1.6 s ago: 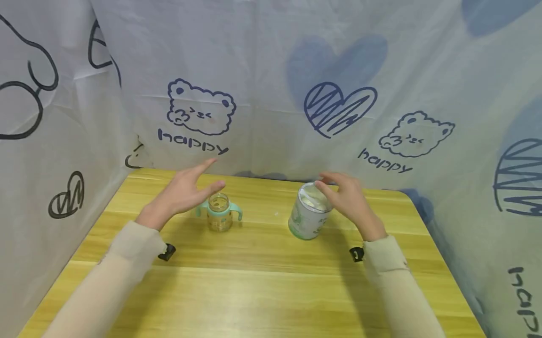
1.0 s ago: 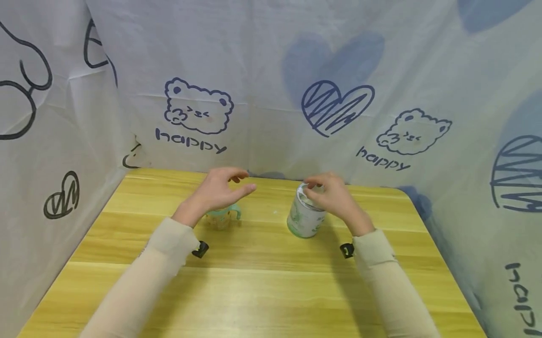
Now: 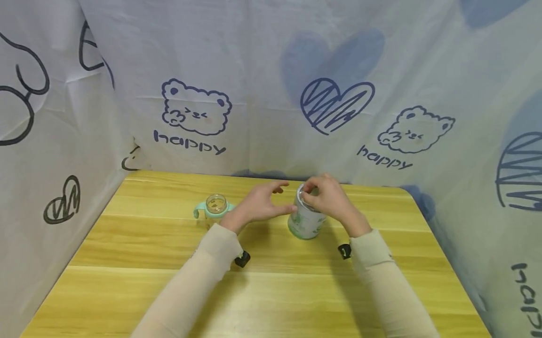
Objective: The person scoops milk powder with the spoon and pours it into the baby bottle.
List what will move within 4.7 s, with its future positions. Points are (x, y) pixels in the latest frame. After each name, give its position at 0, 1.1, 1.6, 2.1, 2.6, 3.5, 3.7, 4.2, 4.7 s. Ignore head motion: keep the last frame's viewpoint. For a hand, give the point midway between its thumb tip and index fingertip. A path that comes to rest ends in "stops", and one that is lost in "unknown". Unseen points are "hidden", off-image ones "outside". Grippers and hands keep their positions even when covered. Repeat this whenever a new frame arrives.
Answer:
left hand: (290, 193) (304, 193) stops
right hand: (299, 194) (322, 193) (318, 194) (320, 192) (322, 187) (319, 191) (319, 191) (324, 184) (322, 183)

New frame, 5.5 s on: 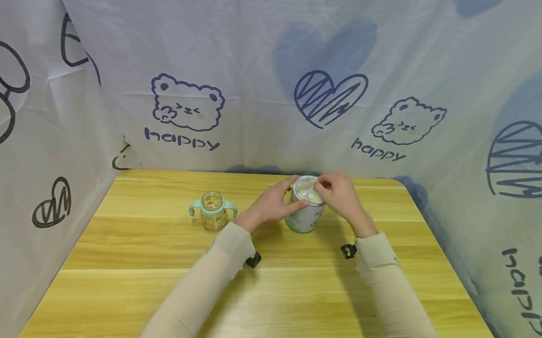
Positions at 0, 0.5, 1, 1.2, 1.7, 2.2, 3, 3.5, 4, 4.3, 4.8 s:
white plastic measuring spoon: (310, 191) (309, 194) (312, 187) (312, 187) (312, 187) (315, 187) (318, 180) (305, 173) (280, 173) (270, 176) (255, 178)
right hand: (312, 184) (313, 186) (320, 178) (320, 177) (320, 176) (323, 174) (329, 170) (318, 163) (294, 165) (283, 166) (270, 167)

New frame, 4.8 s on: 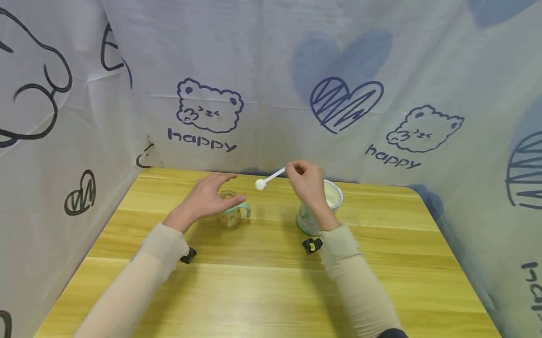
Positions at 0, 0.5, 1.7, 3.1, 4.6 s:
white plastic measuring spoon: (270, 178) (255, 178) (239, 184) (235, 188) (234, 193)
left hand: (240, 185) (231, 192) (229, 199) stops
right hand: (284, 169) (270, 170) (251, 174) (246, 183) (246, 195)

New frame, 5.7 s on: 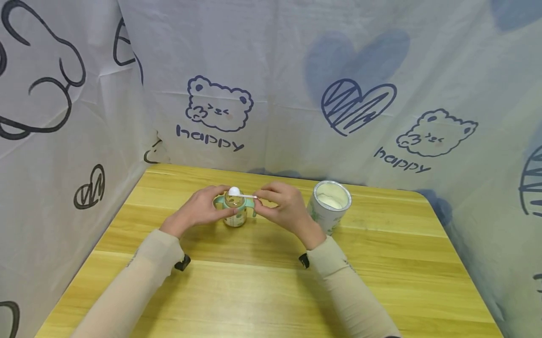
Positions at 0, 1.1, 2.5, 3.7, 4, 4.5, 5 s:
white plastic measuring spoon: (242, 194) (255, 186) (323, 182) (341, 195) (339, 196) stops
left hand: (236, 197) (236, 193) (284, 184) (311, 187) (315, 188) (321, 190) (323, 191)
right hand: (255, 197) (270, 184) (340, 182) (355, 193) (352, 193) (343, 196) (342, 197)

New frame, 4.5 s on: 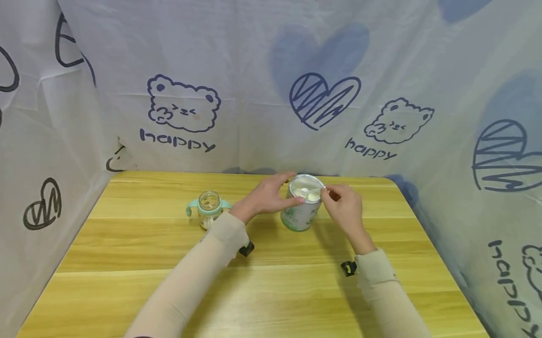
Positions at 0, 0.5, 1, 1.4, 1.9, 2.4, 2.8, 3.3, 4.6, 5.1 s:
right hand: (318, 189) (317, 190) (313, 192) (309, 195) (307, 196) (307, 194) (307, 195) (312, 193) (317, 184) (318, 184)

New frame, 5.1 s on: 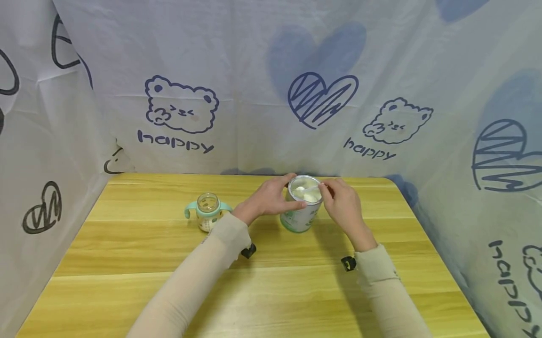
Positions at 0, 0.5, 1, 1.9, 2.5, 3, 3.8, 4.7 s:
white plastic measuring spoon: (309, 188) (310, 188) (312, 188) (314, 188) (316, 185) (315, 180) (291, 172) (262, 172)
left hand: (297, 188) (297, 186) (297, 187) (297, 187) (296, 187) (289, 183) (262, 178) (228, 183)
right hand: (317, 185) (323, 185) (325, 185) (328, 188) (329, 185) (329, 180) (306, 172) (278, 170)

